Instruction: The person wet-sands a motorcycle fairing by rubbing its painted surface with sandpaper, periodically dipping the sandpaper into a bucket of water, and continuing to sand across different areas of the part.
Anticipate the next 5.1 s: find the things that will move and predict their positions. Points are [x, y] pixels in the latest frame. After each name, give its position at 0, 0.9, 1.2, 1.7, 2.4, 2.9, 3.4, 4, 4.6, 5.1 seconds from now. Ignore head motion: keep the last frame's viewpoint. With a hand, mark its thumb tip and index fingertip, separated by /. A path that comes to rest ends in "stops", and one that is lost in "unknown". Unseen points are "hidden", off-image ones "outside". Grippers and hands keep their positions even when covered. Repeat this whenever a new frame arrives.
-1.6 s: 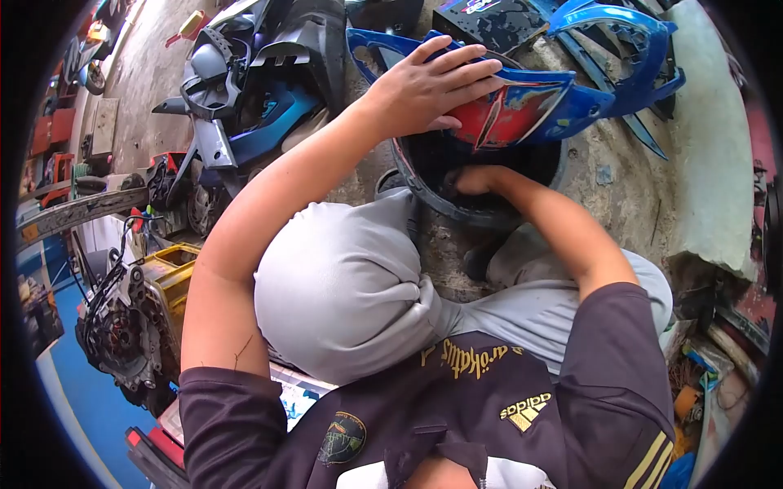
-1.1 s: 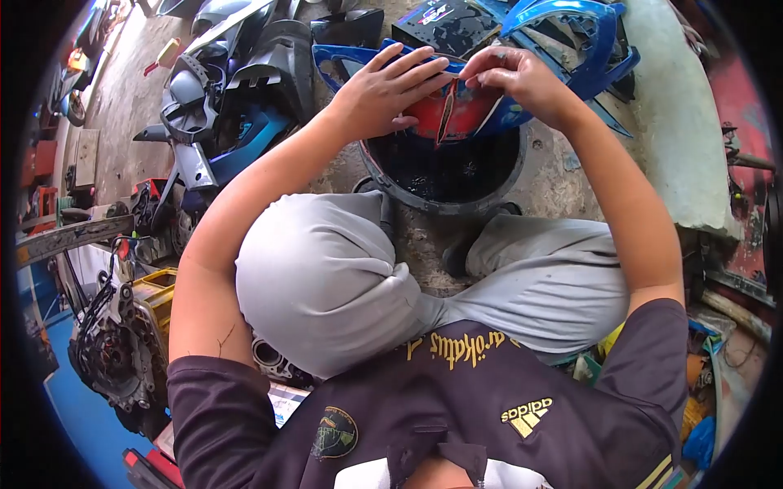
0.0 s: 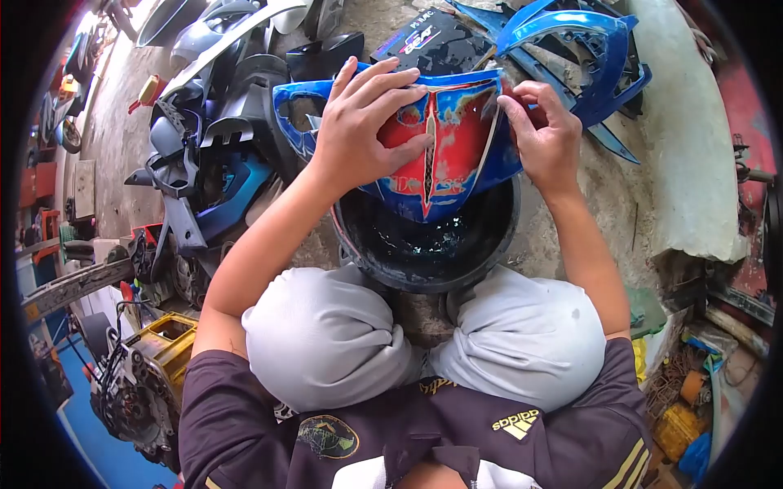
small gray sandpaper piece: [505, 94] [465, 100] [455, 107] [460, 107] [489, 105] [493, 88] [497, 77] [464, 108] [469, 101] [460, 106]
left hand: [422, 137]/[421, 93] [427, 155]/[420, 87] [439, 161]/[424, 92] [441, 163]/[424, 94] [441, 164]/[422, 92] [441, 167]/[424, 94] [439, 160]/[428, 95] [437, 153]/[424, 92] stops
right hand: [501, 101]/[512, 94] [477, 116]/[465, 101] [463, 130]/[452, 112] [465, 123]/[455, 113] [492, 106]/[489, 97] [484, 99]/[495, 91] [499, 96]/[496, 82] [466, 118]/[463, 113] stops

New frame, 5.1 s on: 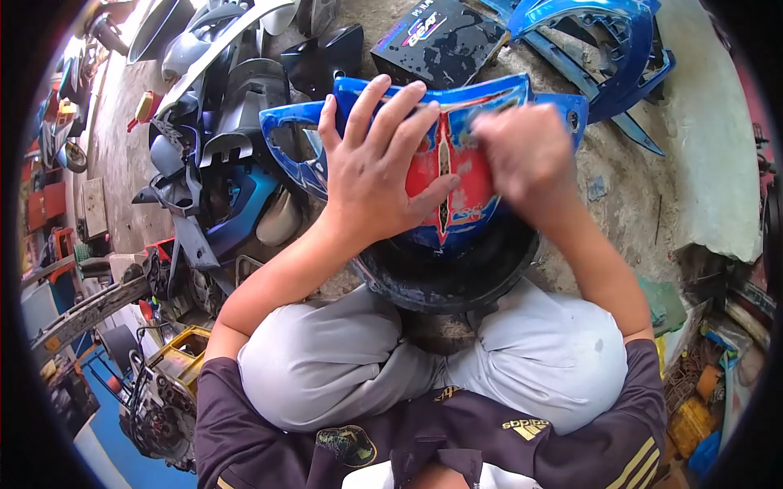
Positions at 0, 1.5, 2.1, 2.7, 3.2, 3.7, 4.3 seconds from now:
small gray sandpaper piece: [478, 122] [475, 133] [478, 120] [524, 83] [525, 81] [520, 83] [511, 113]
left hand: [449, 175]/[434, 105] [446, 177]/[440, 96] [448, 182]/[438, 101] [449, 183]/[436, 101] [444, 180]/[436, 100] [446, 182]/[437, 101] [447, 181]/[412, 87]
right hand: [491, 132]/[486, 128] [481, 149]/[474, 141] [488, 140]/[483, 121] [527, 101]/[527, 93] [525, 99]/[525, 82] [522, 107]/[522, 92] [517, 115]/[515, 107]

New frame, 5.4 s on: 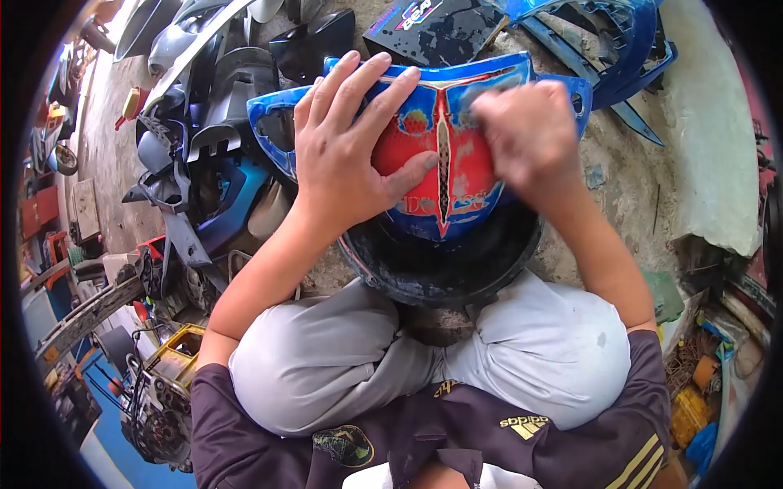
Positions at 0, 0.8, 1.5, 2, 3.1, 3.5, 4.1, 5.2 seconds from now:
blue and red motorcycle fairing: [439, 144] [439, 144] [442, 145] [442, 144] [440, 154] [442, 160] [447, 208] [443, 152]
small gray sandpaper piece: [475, 110] [511, 70] [468, 114] [485, 103] [517, 103] [560, 126] [540, 195] [494, 130]
left hand: [429, 153]/[415, 74] [428, 150]/[411, 73] [429, 152]/[410, 74] [429, 149]/[412, 71] [427, 153]/[413, 74] [404, 162]/[417, 75] [380, 238]/[418, 151] [425, 189]/[411, 62]
right hand: [492, 117]/[482, 106] [511, 92]/[508, 80] [484, 125]/[480, 110] [496, 118]/[488, 110] [516, 111]/[511, 94] [553, 103]/[538, 87] [515, 170]/[504, 155] [525, 123]/[507, 90]

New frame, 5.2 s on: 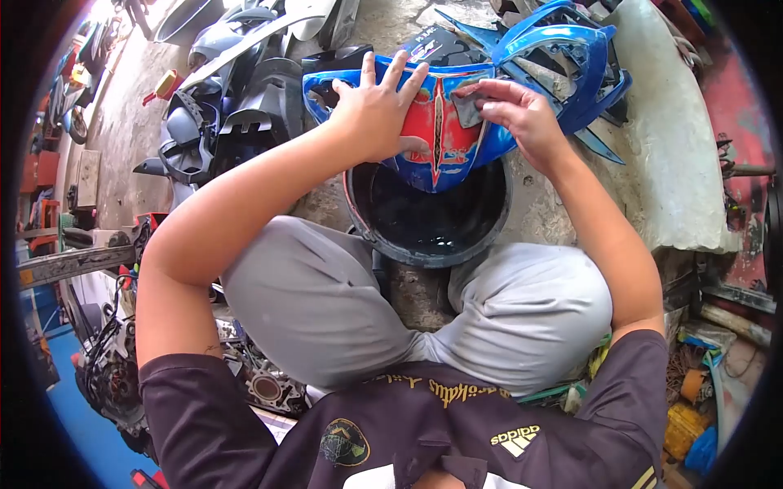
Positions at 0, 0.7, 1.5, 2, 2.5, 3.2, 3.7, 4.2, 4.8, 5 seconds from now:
small gray sandpaper piece: [467, 109] [474, 88] [456, 107] [460, 98] [459, 102] [480, 78] [469, 89] [450, 99] [481, 74] [465, 87]
left hand: [420, 149]/[420, 65] [432, 127]/[419, 64] [438, 135]/[421, 74] [437, 135]/[422, 72] [433, 139]/[421, 66] stops
right hand: [486, 102]/[476, 86] [457, 111]/[467, 84] [457, 126]/[456, 99] [468, 108]/[464, 92] [461, 115]/[458, 100] [479, 86]/[476, 79] [471, 98]/[470, 87] [460, 104]/[454, 92] [477, 86]/[477, 77] [468, 94]/[467, 89]

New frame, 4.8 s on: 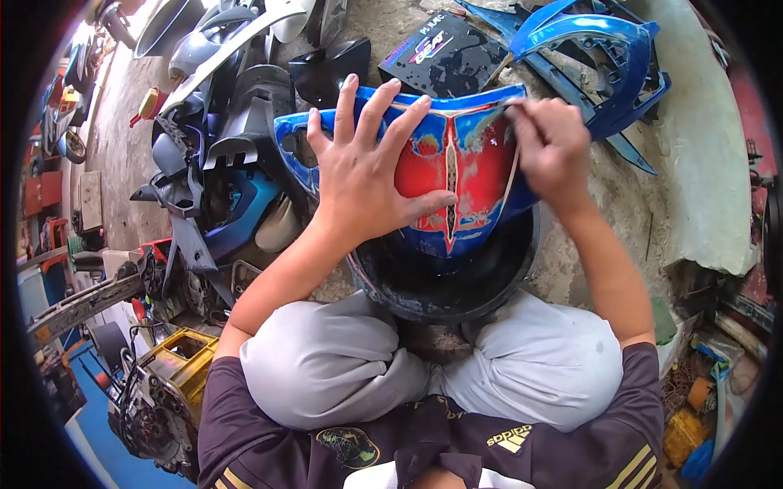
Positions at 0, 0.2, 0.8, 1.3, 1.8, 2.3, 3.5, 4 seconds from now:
small gray sandpaper piece: [511, 106] [489, 129] [515, 105] [518, 96] [517, 94] [513, 101] [489, 118] [502, 104]
right hand: [506, 123]/[506, 112] [494, 138]/[493, 132] [513, 121]/[512, 106] [520, 112]/[516, 104] [515, 118]/[515, 93] [513, 112]/[509, 103] [491, 127]/[489, 123] [506, 113]/[506, 108]

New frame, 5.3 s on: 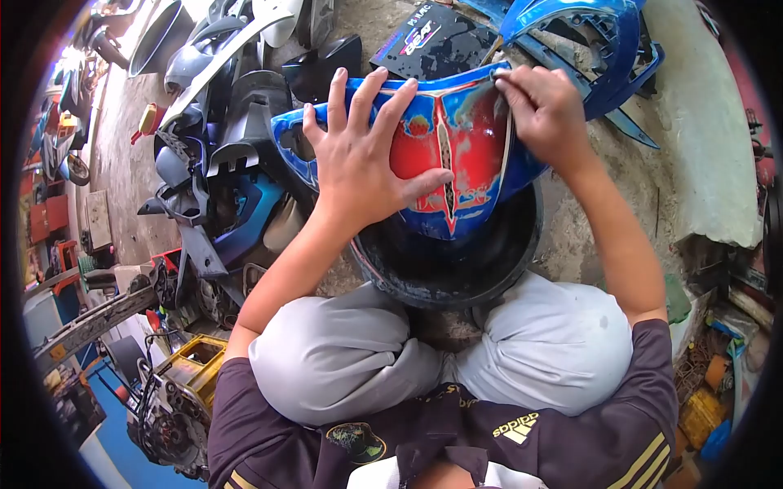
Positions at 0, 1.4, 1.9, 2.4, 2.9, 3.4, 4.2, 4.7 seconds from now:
blue and red motorcycle fairing: [440, 148] [440, 146] [440, 146] [438, 153] [440, 173] [442, 195] [453, 190] [453, 190]
small gray sandpaper piece: [500, 75] [483, 95] [497, 77] [488, 118] [462, 264] hidden hidden hidden
left hand: [443, 179]/[409, 89] [443, 170]/[412, 82] [443, 173]/[416, 87] [420, 175]/[415, 106] [414, 207]/[418, 164] [405, 229]/[413, 209] [471, 197]/[484, 131] [506, 103]/[510, 73]
right hand: [501, 87]/[498, 82] [484, 113]/[480, 108] [499, 95]/[494, 90] [499, 126]/[490, 120] [478, 273]/[470, 261] [517, 269]/[516, 252] [609, 165]/[602, 166] [542, 109]/[543, 105]

